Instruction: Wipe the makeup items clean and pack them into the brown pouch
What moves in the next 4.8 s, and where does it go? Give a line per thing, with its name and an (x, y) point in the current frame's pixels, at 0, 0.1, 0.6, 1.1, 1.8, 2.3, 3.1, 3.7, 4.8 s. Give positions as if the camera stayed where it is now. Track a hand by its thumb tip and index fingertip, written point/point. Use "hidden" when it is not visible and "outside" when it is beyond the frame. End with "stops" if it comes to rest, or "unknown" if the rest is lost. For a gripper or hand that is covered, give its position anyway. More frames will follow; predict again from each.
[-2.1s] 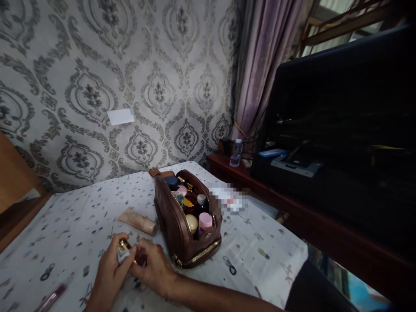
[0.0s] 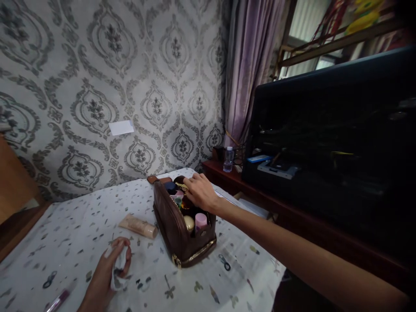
gold cosmetic tube: (185, 187) (181, 187) (187, 193) stops
crumpled white wipe: (119, 268) (118, 265) (126, 260) (115, 255) (67, 287) (129, 255) (112, 258) (96, 261) (103, 252)
pink lip gloss tube: (58, 302) (58, 302) (58, 302) (58, 302) (74, 286) (131, 242) (125, 256) (124, 259) (124, 261)
left hand: (127, 238)/(128, 246) (127, 238)/(127, 245) (133, 243)/(133, 249) (124, 246)/(124, 251) (79, 284)/(78, 274) (133, 256)/(124, 232) unknown
right hand: (187, 189)/(185, 186) (186, 191)/(185, 189) (189, 195)/(189, 193) (186, 194)/(189, 197) (108, 311)/(100, 294) (124, 251)/(122, 251) (117, 254)/(114, 251) (115, 256)/(116, 253) (115, 258)/(118, 259)

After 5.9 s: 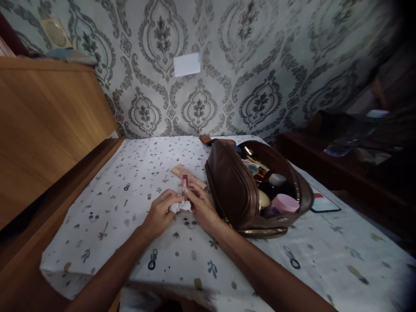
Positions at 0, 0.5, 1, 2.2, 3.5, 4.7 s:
crumpled white wipe: (180, 206) (167, 193) (167, 193) (167, 193) (169, 194) (161, 187)
pink lip gloss tube: (185, 188) (178, 193) (178, 200) (179, 199) (180, 195) (179, 194)
left hand: (171, 207)/(186, 201) (169, 193)/(171, 188) (167, 192)/(170, 186) (168, 191)/(169, 186) (173, 193)/(172, 189) (168, 187)/(166, 183)
right hand: (183, 188)/(184, 187) (176, 194)/(173, 196) (175, 197)/(177, 207) (176, 198)/(174, 198) (180, 194)/(179, 195) (179, 194)/(178, 192)

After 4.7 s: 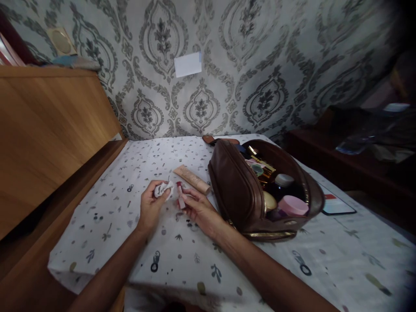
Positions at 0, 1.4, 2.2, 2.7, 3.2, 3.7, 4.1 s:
crumpled white wipe: (162, 189) (174, 198) (172, 195) (176, 199) (178, 204) (176, 204) (167, 196)
pink lip gloss tube: (181, 196) (183, 192) (182, 196) (189, 187) (187, 190) (188, 189) (179, 197)
left hand: (170, 189)/(168, 184) (180, 198)/(179, 194) (176, 194)/(174, 190) (183, 199)/(182, 195) (187, 203)/(185, 201) (185, 202)/(185, 200) (174, 190)/(173, 184)
right hand: (181, 195)/(180, 193) (184, 193)/(181, 191) (181, 195)/(180, 200) (189, 186)/(191, 186) (187, 190)/(185, 188) (187, 188)/(187, 187) (179, 203)/(178, 199)

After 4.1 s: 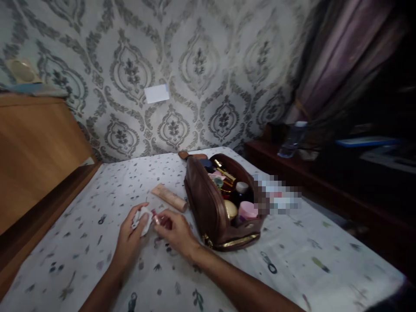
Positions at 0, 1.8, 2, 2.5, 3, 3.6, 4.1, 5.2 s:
crumpled white wipe: (142, 220) (148, 225) (148, 226) (150, 224) hidden hidden (145, 232) (161, 236)
pink lip gloss tube: (156, 218) hidden hidden (225, 167) stops
beige foundation tube: (170, 198) (170, 198) (170, 198) (170, 198) (168, 196) (156, 226) (154, 236) (137, 237)
left hand: (148, 213)/(148, 206) (151, 214)/(148, 214) (152, 215)/(150, 213) (159, 217)/(155, 216) (171, 204)/(184, 198) (159, 253)/(173, 235) (146, 231)/(152, 220) (155, 234)/(163, 229)
right hand: (155, 225)/(154, 221) (226, 164)/(224, 166) (227, 165)/(226, 166) (236, 152)/(227, 154) (236, 263)/(214, 255) (177, 268)/(170, 232) (167, 249)/(161, 231) (163, 252)/(159, 213)

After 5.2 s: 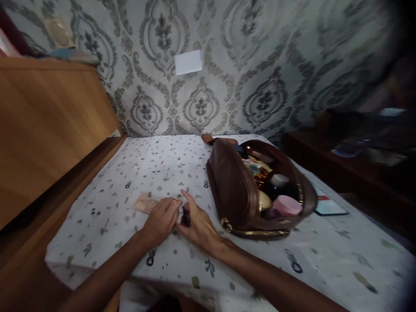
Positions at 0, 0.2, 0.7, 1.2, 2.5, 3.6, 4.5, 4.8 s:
crumpled white wipe: (180, 211) (177, 215) (153, 203) (140, 199) (177, 223) (136, 206) (174, 223) (153, 215)
beige foundation tube: (156, 207) (155, 208) (163, 213) (161, 212) (158, 211) (161, 213) (157, 212) (158, 214)
left hand: (175, 209)/(183, 206) (173, 210)/(178, 212) (149, 200)/(157, 201) (135, 199)/(144, 193) (170, 229)/(180, 215) (128, 215)/(138, 205) (167, 228)/(179, 214) (143, 220)/(156, 206)
right hand: (179, 225)/(179, 191) (179, 223)/(179, 192) (178, 224)/(173, 204) (178, 224)/(172, 213) (181, 226)/(180, 221) (177, 225)/(175, 220) (184, 224)/(178, 218) (183, 226)/(179, 222)

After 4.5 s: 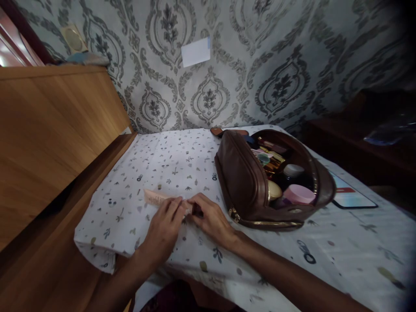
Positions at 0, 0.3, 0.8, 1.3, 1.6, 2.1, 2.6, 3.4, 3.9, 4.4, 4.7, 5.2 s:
crumpled white wipe: (184, 211) (164, 204) (150, 203) (174, 215) (186, 208) (153, 212) (144, 212) (184, 218) (169, 221) (143, 216) (141, 215) (172, 213)
beige foundation tube: (168, 202) (169, 204) (170, 207) (168, 211) (165, 209) (171, 215) (169, 216) (162, 216) (166, 218) (168, 218) (168, 217) (163, 214)
left hand: (177, 215)/(189, 203) (155, 208)/(167, 196) (141, 207)/(153, 197) (163, 221)/(176, 210) (179, 229)/(194, 211) (144, 221)/(155, 208) (136, 221)/(145, 210) (176, 240)/(189, 223) (158, 229)/(170, 213) (141, 224)/(144, 209) (135, 225)/(143, 209) (168, 235)/(178, 215)
right hand: (193, 213)/(187, 207) (192, 215)/(188, 210) (187, 217)/(185, 209) (185, 221)/(185, 213) (188, 218)/(189, 216) (185, 227)/(185, 216) (182, 229)/(186, 221) (186, 227)/(186, 223) (184, 233)/(185, 221) (183, 229)/(185, 223) (185, 225)/(187, 224) (184, 225)/(185, 220)

